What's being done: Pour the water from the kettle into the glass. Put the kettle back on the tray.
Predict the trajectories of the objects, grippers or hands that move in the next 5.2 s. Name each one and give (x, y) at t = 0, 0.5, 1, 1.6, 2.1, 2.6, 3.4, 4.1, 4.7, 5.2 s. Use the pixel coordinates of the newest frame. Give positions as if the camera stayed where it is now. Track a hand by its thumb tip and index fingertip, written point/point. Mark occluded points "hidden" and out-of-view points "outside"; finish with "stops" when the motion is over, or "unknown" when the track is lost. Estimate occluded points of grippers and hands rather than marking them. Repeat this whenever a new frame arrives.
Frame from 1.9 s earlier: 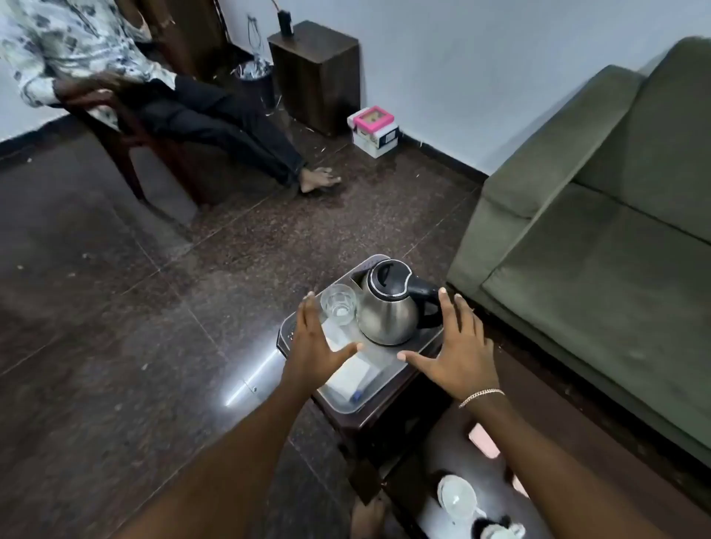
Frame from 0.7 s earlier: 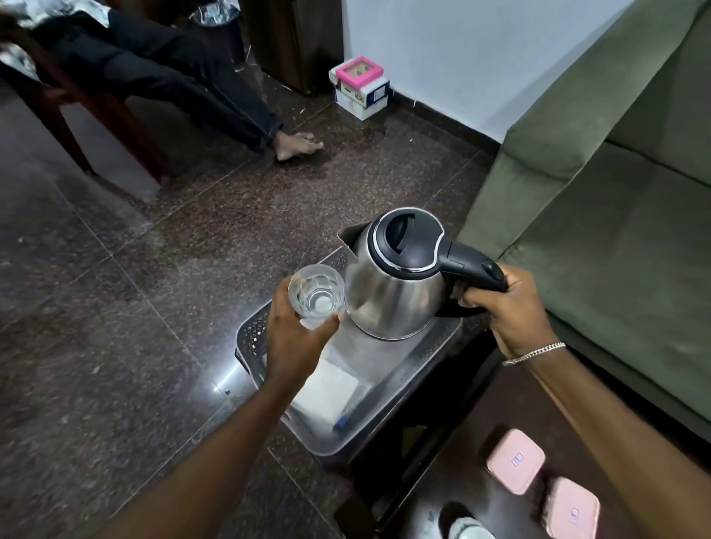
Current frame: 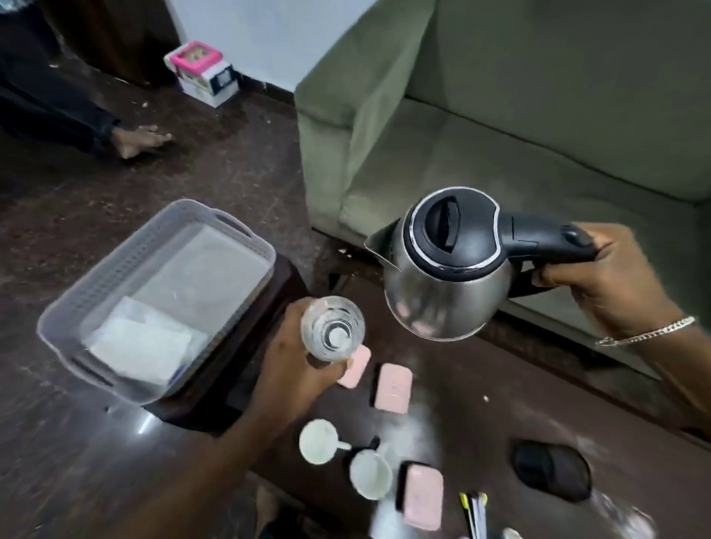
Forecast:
steel electric kettle: (450, 264) (599, 385) (632, 423) outside outside outside (668, 423) (593, 416) (410, 292) (193, 230)
clear drinking glass: (332, 328) (478, 420) (476, 429) (477, 432) (476, 432) (476, 432) (476, 432) (469, 432) stops
left hand: (351, 366)/(328, 310) (474, 451)/(466, 399) (476, 462)/(469, 407) (476, 465)/(471, 411) (476, 464)/(471, 412) (478, 466)/(474, 413) (475, 464)/(470, 412) (488, 478)/(458, 399) (404, 360)/(358, 270) (185, 280)/(139, 217)
right hand: (532, 285)/(525, 259) (647, 383)/(692, 377) (675, 424)/(704, 426) outside outside outside outside (641, 420)/(686, 424) (486, 314)/(488, 299) (246, 244)/(250, 227)

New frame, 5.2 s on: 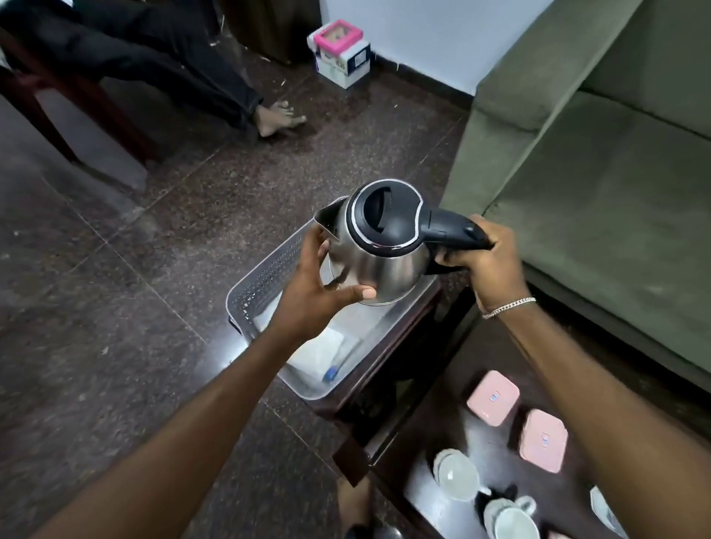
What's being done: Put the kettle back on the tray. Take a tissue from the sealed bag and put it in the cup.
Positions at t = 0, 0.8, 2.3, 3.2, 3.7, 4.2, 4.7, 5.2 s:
steel electric kettle: (383, 241) (357, 256) stops
clear zip bag with blue seal: (317, 350) (317, 350) (665, 448) outside outside outside outside outside
left hand: (372, 293)/(337, 223) (298, 317)/(282, 271) outside/(674, 385) outside outside (701, 463)/outside outside outside
right hand: (437, 264)/(439, 245) (444, 277)/(456, 225) (700, 468)/(703, 453) outside outside outside outside outside

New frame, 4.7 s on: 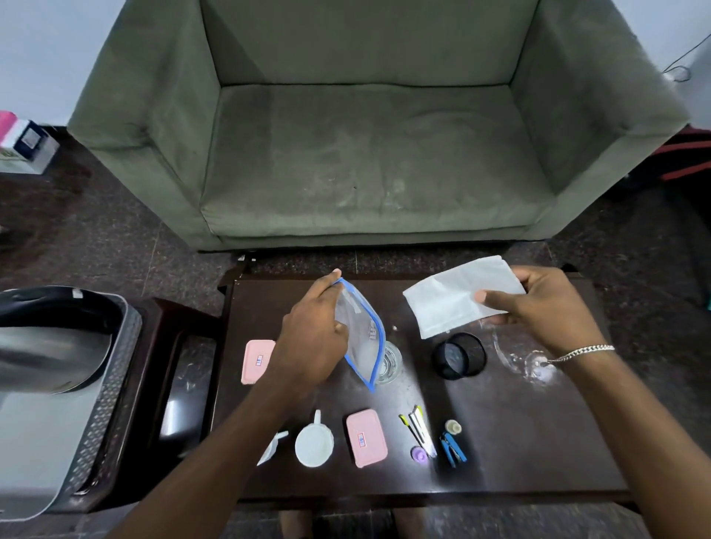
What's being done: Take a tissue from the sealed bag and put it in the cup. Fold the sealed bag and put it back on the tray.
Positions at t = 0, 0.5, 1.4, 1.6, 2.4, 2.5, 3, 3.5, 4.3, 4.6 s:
clear zip bag with blue seal: (362, 333) (376, 349) (379, 358) (380, 359) (380, 319) (383, 316) (372, 295) (384, 315) (384, 325) (373, 322)
white tissue: (461, 295) (499, 341) (480, 355) (470, 349) (464, 359) stops
left hand: (331, 326)/(344, 285) (351, 337)/(360, 296) (353, 347)/(364, 307) (356, 344)/(365, 309) (335, 309)/(304, 262) (346, 331)/(315, 255) (344, 310)/(339, 277) (342, 311)/(341, 305) (359, 326)/(362, 294) (346, 336)/(344, 280)
right hand: (476, 298)/(474, 285) (513, 347)/(515, 343) (505, 363)/(501, 361) (488, 359)/(485, 350) (417, 317)/(435, 308) (424, 294)/(439, 277) (407, 312)/(407, 271) (425, 313)/(423, 292) (401, 334)/(396, 306) (397, 331)/(387, 288)

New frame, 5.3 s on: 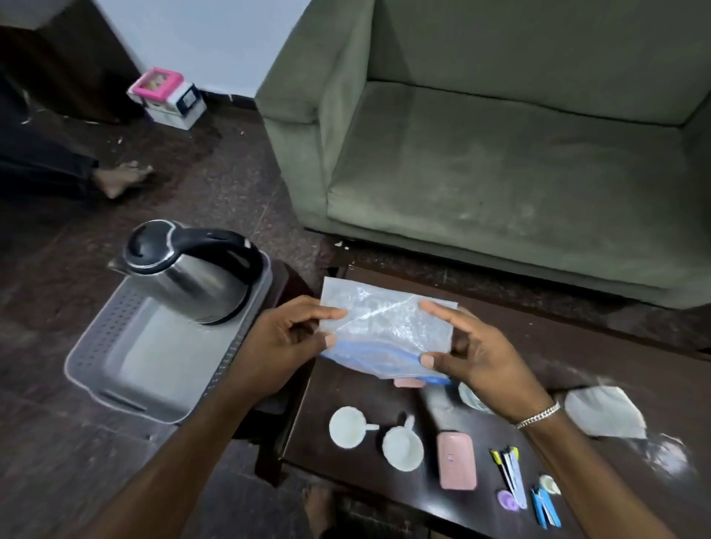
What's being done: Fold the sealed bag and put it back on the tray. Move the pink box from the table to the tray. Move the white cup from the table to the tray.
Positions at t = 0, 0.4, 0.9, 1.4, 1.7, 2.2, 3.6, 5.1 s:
clear zip bag with blue seal: (387, 330) (177, 344) (145, 365) (143, 372) (145, 373) (123, 361) stops
pink lidded box: (356, 350) (356, 350) (356, 350) (356, 350) (356, 350) (356, 350) (239, 337) (146, 369)
pink lidded box: (409, 381) (409, 381) (409, 381) (409, 381) (409, 381) (409, 381) (292, 332) hidden
left hand: (334, 336)/(342, 312) (130, 351)/(151, 333) (116, 370)/(132, 351) (159, 402)/(175, 351) (160, 401)/(172, 350) (168, 366)/(156, 333) (232, 375)/(249, 305) (212, 404)/(227, 337)
right hand: (419, 359)/(420, 301) (230, 357)/(226, 338) (189, 383)/(195, 383) (149, 393)/(169, 387) (163, 388)/(177, 379) (190, 369)/(192, 360) (277, 366)/(302, 295) (268, 417)/(291, 364)

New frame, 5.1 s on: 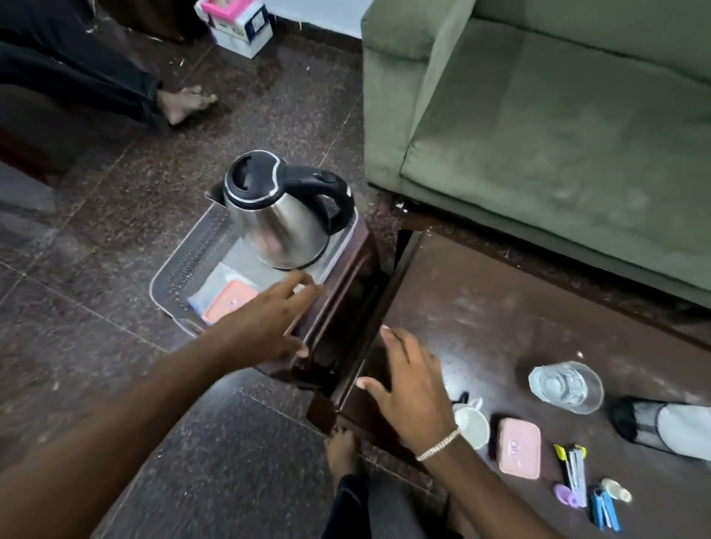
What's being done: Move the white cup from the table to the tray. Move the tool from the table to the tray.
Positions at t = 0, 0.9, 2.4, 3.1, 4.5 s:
pink lidded box: (519, 448) (519, 448) (519, 448) (519, 448) (532, 454)
white cup: hidden (416, 398) (230, 239) (225, 233) hidden
white cup: (470, 426) (463, 426) (290, 279) stops
left hand: (303, 354)/(325, 290) (406, 410)/(427, 384) (235, 254)/(219, 220) (245, 255)/(232, 236) (523, 483)/(531, 417)
right hand: (359, 378)/(384, 328) (461, 446)/(455, 402) (291, 290)/(294, 276) (293, 301)/(308, 276) (568, 478)/(585, 461)

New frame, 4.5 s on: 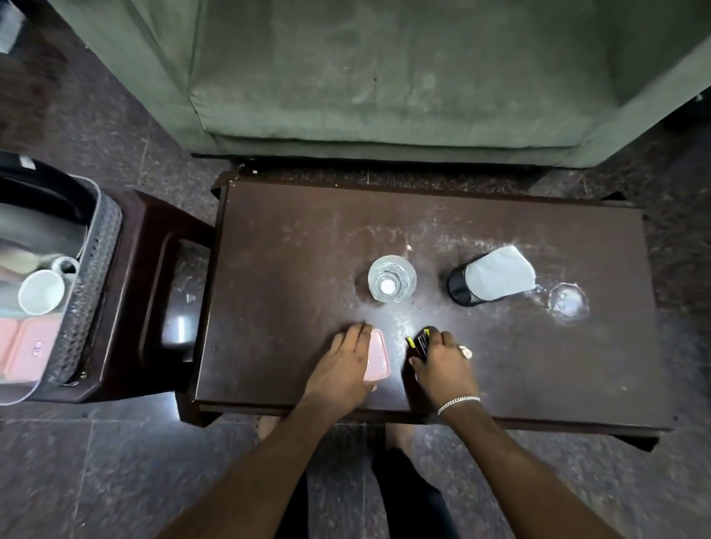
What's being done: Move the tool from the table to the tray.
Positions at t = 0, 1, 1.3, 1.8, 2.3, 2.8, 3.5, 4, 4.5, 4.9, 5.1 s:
pink lidded box: (375, 356) (195, 324) (25, 327) outside outside outside outside stops
bunch of yellow-tipped pens: (419, 343) (264, 304) (117, 311) (3, 345) (22, 353) (29, 354) stops
small purple bottle: (424, 378) (424, 378) (424, 378) (424, 378) (424, 378) (424, 378) (423, 378) (422, 378) (415, 369) (286, 330) (148, 323)
blue stapler: (460, 372) (460, 372) (460, 372) (460, 372) (460, 372) (460, 372) (460, 372) (458, 373) (447, 366) (341, 314) (225, 303)
left hand: (376, 385)/(368, 323) (186, 349)/(185, 283) (23, 374)/(12, 289) outside outside outside (337, 348)/(325, 280) (427, 391)/(429, 360) (420, 369)/(419, 362) (283, 333)/(285, 324) (137, 333)/(144, 323)
right hand: (414, 361)/(428, 340) (250, 318)/(265, 302) (90, 318)/(108, 276) outside/(2, 324) outside/(24, 321) (35, 333)/(69, 290) (350, 339)/(371, 293) (449, 389)/(472, 375) (443, 382)/(459, 369) (331, 328)/(348, 321) (205, 318)/(228, 311)

